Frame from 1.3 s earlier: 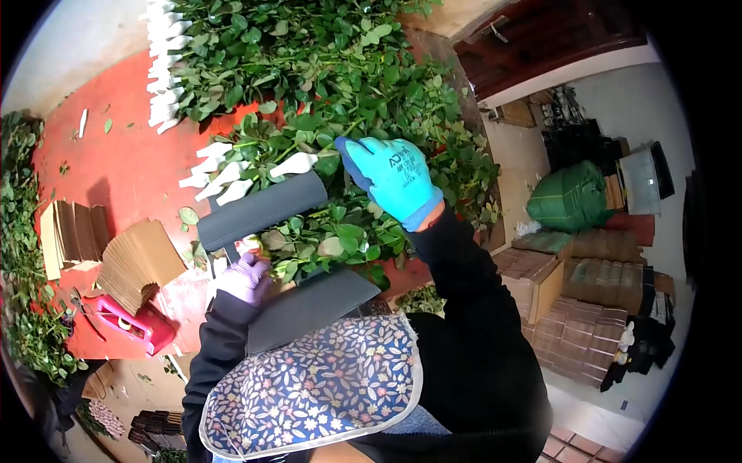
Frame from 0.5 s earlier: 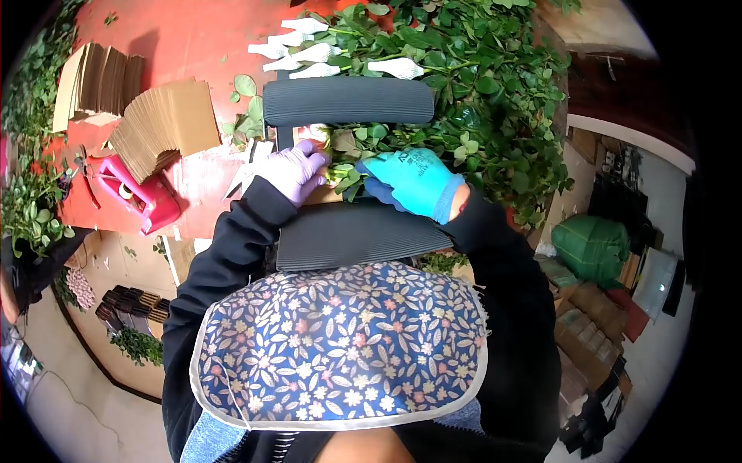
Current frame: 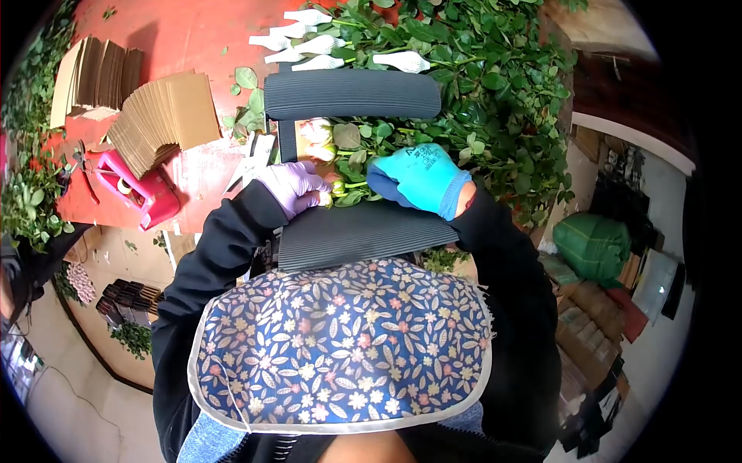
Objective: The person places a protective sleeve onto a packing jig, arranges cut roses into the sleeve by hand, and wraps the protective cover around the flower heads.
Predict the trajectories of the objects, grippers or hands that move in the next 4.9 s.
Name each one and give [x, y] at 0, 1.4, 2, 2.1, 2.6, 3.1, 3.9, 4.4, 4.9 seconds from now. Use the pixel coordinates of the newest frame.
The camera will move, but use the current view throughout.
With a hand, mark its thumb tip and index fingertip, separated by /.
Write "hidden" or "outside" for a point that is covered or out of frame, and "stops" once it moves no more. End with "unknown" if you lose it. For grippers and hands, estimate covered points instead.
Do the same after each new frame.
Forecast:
bunch of pink roses: [354, 164] [345, 149] [337, 149] [339, 149] [335, 159] [334, 162] [341, 165] [342, 170] [339, 174]
left hand: [316, 198]/[326, 188] [305, 192]/[307, 169] [308, 193]/[305, 182] [309, 193]/[309, 179] [307, 195]/[312, 180] [306, 195]/[311, 180] [311, 198]/[322, 156] stops
right hand: [376, 185]/[388, 181] [344, 185]/[338, 175] [339, 162]/[341, 157] [341, 167]/[341, 161] [340, 143]/[343, 128] [338, 145]/[342, 143] [356, 139]/[333, 117] [346, 138]/[333, 118] [349, 151]/[336, 127]

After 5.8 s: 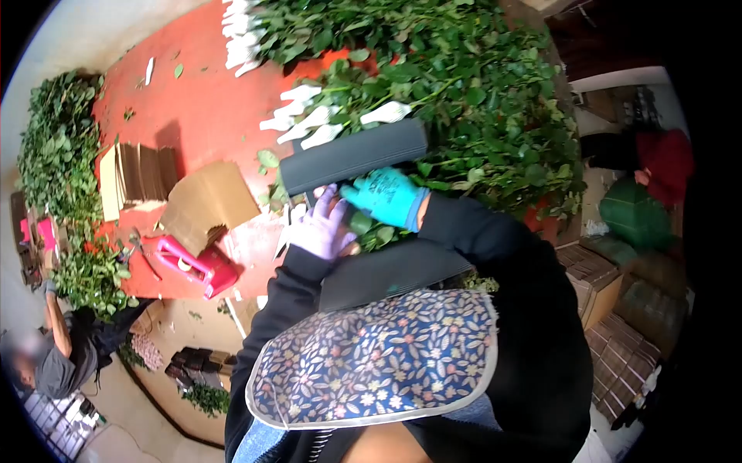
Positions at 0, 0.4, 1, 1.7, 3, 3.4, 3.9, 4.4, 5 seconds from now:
black corrugated sleeve: [354, 156] [346, 152] [354, 179] [333, 201] [352, 181] [363, 183] [363, 247] [367, 188] [374, 199]
bunch of pink roses: [369, 226] [376, 199] [370, 218] hidden hidden hidden hidden hidden hidden
brown cardboard piece: hidden hidden hidden [222, 190] [327, 217] [327, 213] [327, 216] [327, 205] [336, 203]
metal plier stapler: [286, 229] [286, 229] [286, 229] [286, 229] [286, 229] [286, 229] [280, 218] [267, 236] [267, 236]
left hand: [349, 236]/[341, 202] [344, 229]/[335, 199] [337, 221]/[333, 190] [245, 206]/[220, 200] [330, 225]/[319, 227] [329, 244]/[315, 234] [294, 229]/[289, 225] [327, 223]/[321, 193] [334, 225]/[322, 190]
right hand: [359, 198]/[351, 188] [408, 123]/[402, 98] [445, 152]/[412, 134] [344, 234]/[337, 203] [343, 238]/[316, 206] [345, 234]/[320, 205] [347, 234]/[323, 203] [350, 227]/[330, 202] [371, 269]/[346, 247]

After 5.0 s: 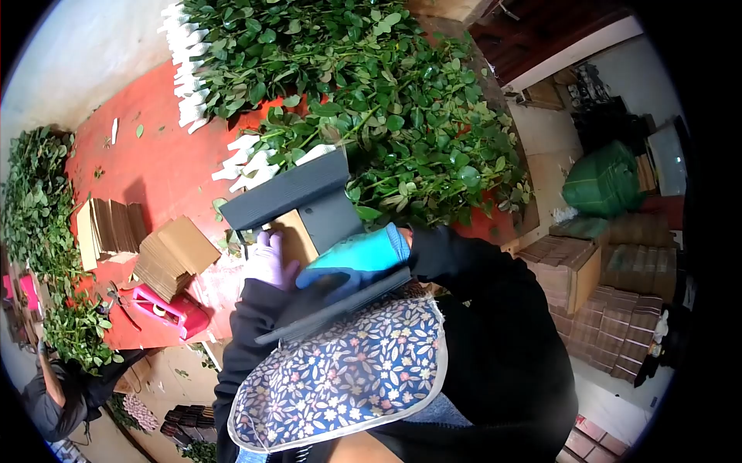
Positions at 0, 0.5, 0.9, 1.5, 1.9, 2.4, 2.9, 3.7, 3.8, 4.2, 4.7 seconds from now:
black corrugated sleeve: [327, 231] [321, 234] [329, 237] [338, 249] [335, 254] stops
brown cardboard piece: [293, 241] [289, 242] [297, 252] [306, 272] [303, 273] [301, 276] stops
rose with white net cap: [319, 153] [319, 153] [319, 153] [296, 141] [274, 176] [246, 118] [198, 114] [230, 163] [223, 159] stops
rose with white net cap: hidden hidden hidden hidden hidden hidden hidden hidden hidden [197, 81] [177, 53]
left hand: [295, 262]/[278, 231] [288, 258]/[275, 230] [293, 270]/[276, 239] [302, 287]/[282, 252] [301, 292]/[281, 259] [301, 291]/[282, 262] stops
right hand: [332, 296]/[307, 281] [332, 280]/[315, 265] [370, 149]/[344, 117] [356, 112]/[340, 106] [330, 157]/[322, 139] [252, 94]/[260, 80] [283, 89]/[283, 87] [296, 147]/[300, 137] [272, 120]/[280, 111] [225, 79]/[226, 67] [233, 38]/[225, 23]

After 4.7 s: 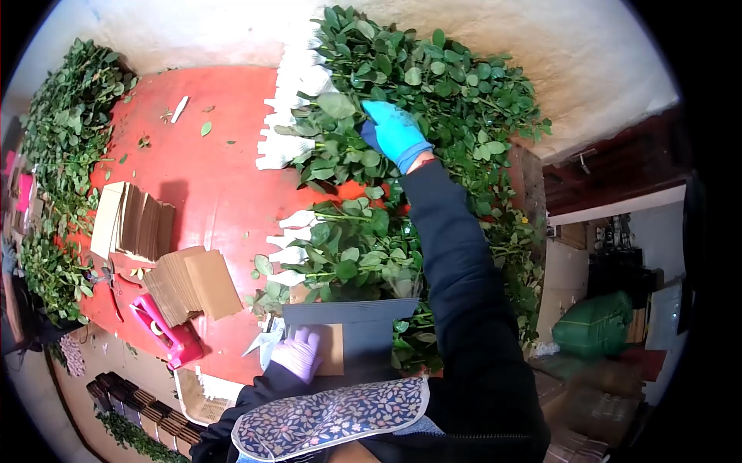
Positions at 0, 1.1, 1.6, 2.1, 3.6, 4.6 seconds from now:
rose with white net cap: [325, 122] [306, 199] [318, 218] hidden hidden hidden
bunch of white-netted roses: hidden hidden [339, 148] [342, 202] [470, 116] [551, 147]
right hand: [363, 123]/[362, 103] [341, 202]/[336, 192] [362, 167]/[351, 136] [370, 204]/[367, 196] [461, 139]/[459, 111] [497, 144]/[501, 128]

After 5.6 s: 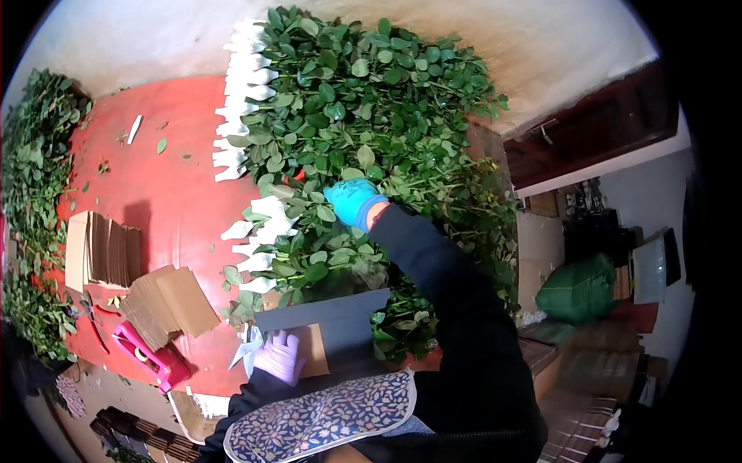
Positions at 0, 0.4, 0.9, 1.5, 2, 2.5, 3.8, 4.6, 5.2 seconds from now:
black corrugated sleeve: [339, 336] [338, 336] [338, 338] [332, 335] [338, 340] [336, 343] [322, 307] stops
brown cardboard piece: [307, 350] [309, 350] [306, 350] [300, 353] [304, 358] [302, 361] [288, 345] stops
bunch of white-netted roses: [311, 208] [314, 214] [299, 174] [323, 165] [399, 155] [390, 227] [357, 347] [355, 349] [344, 340]
left hand: [303, 363]/[293, 333] [303, 363]/[292, 339] [302, 363]/[291, 343] [302, 362]/[291, 336] [302, 361]/[293, 335] [299, 361]/[291, 336] [292, 358]/[299, 344] [297, 378]/[299, 354] [302, 373]/[295, 354]
right hand: [339, 205]/[338, 203] [340, 211]/[337, 208] [335, 178]/[324, 169] [356, 162]/[341, 149] [426, 156]/[419, 139] [454, 219]/[416, 167] [383, 342]/[367, 338] [385, 339]/[368, 329] [367, 338]/[355, 319]

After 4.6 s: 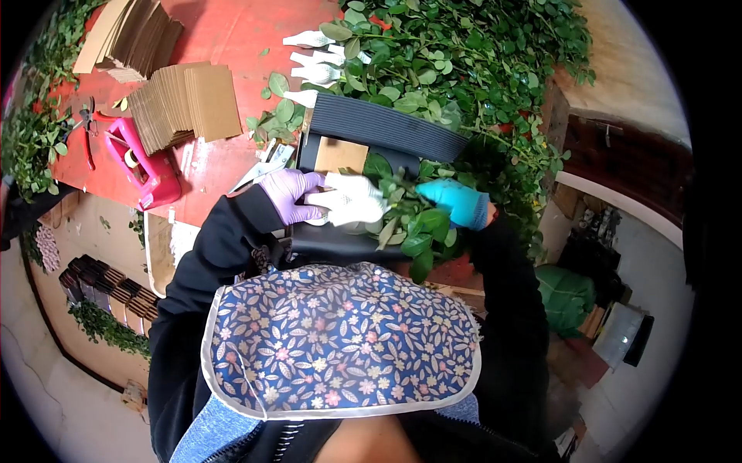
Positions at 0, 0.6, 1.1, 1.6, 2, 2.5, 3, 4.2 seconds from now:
bunch of white-netted roses: [394, 204] [393, 183] [373, 200] [379, 194] [371, 192] [364, 194] [356, 191] [356, 194]
left hand: [319, 214]/[332, 185] [326, 209]/[328, 183] [331, 208]/[339, 180] [331, 197]/[349, 184] [326, 206]/[336, 176] [325, 207]/[342, 175] [331, 208]/[342, 180] [314, 154]/[313, 159]
right hand: [424, 208]/[409, 191] [419, 191]/[412, 165] [405, 192]/[390, 175] [421, 190]/[411, 162] [407, 172]/[397, 162] [413, 187]/[421, 164] [378, 170]/[377, 155] [377, 169]/[377, 154]

